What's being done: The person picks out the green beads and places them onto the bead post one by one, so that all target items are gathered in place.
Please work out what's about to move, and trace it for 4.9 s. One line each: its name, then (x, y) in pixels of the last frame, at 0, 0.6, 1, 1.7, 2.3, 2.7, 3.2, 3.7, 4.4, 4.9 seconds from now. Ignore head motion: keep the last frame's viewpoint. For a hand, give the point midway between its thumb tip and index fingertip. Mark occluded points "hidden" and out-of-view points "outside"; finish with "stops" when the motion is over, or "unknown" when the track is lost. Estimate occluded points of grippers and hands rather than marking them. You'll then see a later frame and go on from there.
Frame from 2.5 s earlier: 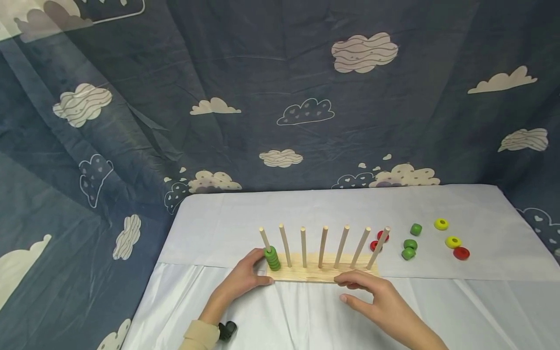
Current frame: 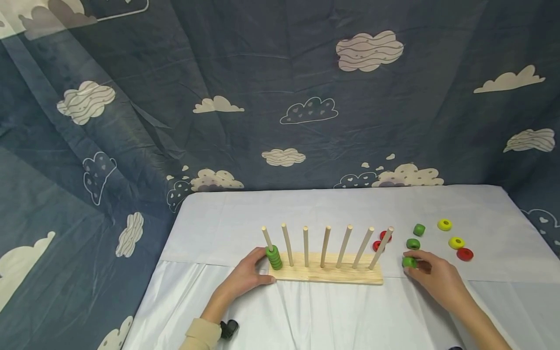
green wooden bead: (409, 262) (411, 251) (409, 237) (401, 210) (381, 201) (360, 199) (335, 201) (314, 205) (287, 212) (270, 219)
right hand: (411, 262) (412, 250) (409, 237) (403, 211) (385, 204) (365, 205) (342, 207) (321, 208) (295, 215) (279, 222)

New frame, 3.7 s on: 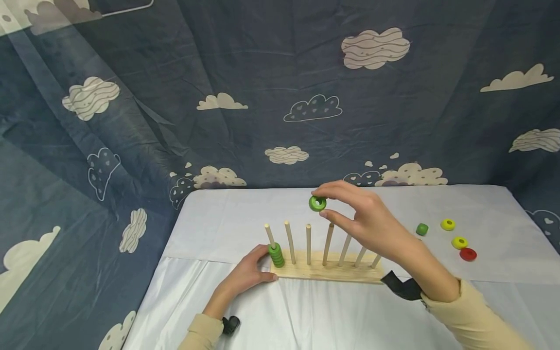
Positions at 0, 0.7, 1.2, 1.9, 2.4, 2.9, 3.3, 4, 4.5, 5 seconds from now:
green wooden bead: (318, 203) (291, 210) (273, 217) (266, 221) (267, 226) (273, 244) stops
right hand: (325, 207) (299, 213) (282, 220) (275, 223) (276, 229) (278, 225) (283, 231) (312, 265) (337, 272) (371, 271)

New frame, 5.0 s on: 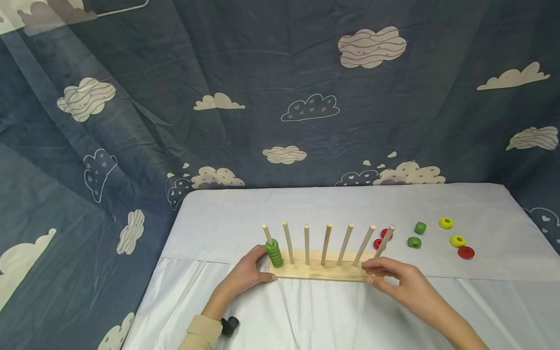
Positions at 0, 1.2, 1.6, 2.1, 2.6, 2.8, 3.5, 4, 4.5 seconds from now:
green wooden bead: (414, 242) (414, 242) (413, 243) (416, 249) (412, 253) (413, 251) (421, 233) (422, 223) (413, 209)
right hand: (370, 270) (417, 238) (415, 244) (416, 249) (415, 253) (415, 251) (421, 232) (423, 220) (414, 206)

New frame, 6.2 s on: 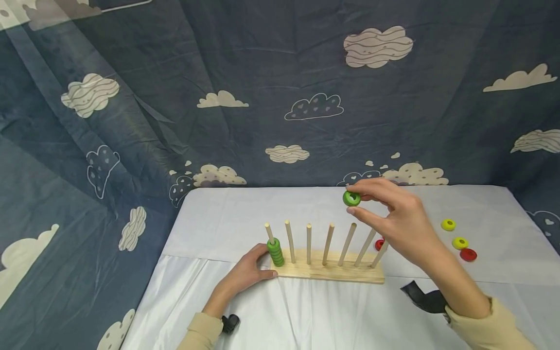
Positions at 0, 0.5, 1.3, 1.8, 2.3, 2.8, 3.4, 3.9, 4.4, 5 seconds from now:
green wooden bead: (352, 198) (329, 200) (297, 211) (281, 214) (271, 217) (267, 222) (272, 239) stops
right hand: (356, 204) (336, 205) (304, 215) (288, 219) (280, 220) (274, 226) (275, 228) (280, 229) (301, 255) (333, 276)

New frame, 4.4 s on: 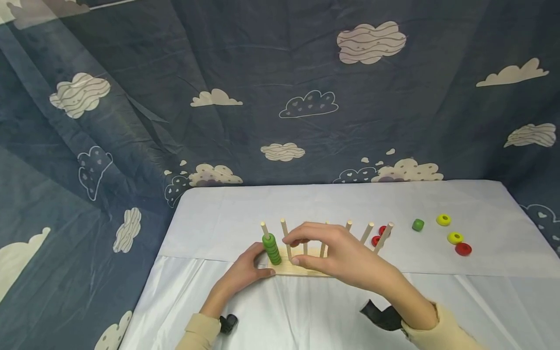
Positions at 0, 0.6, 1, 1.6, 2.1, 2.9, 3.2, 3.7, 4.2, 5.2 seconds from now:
green wooden bead: (417, 225) (417, 225) (417, 225) (417, 225) (417, 225) (416, 224) (411, 228) (414, 233) (421, 223) (414, 200)
right hand: (297, 253) (329, 273) (357, 270) (397, 253) (417, 241) (418, 224) (416, 229) (417, 233) (423, 223) (420, 201)

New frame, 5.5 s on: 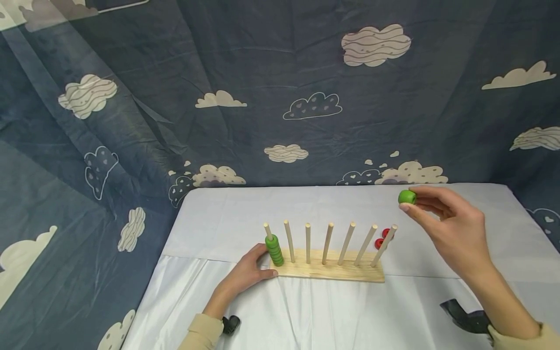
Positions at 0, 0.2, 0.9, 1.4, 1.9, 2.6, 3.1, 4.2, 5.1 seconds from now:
green wooden bead: (407, 197) (397, 193) (366, 190) (346, 194) (326, 198) (292, 204) (271, 210) (283, 287) (283, 287)
right hand: (414, 200) (403, 196) (373, 194) (353, 199) (333, 205) (300, 208) (281, 215) (273, 223) (302, 280)

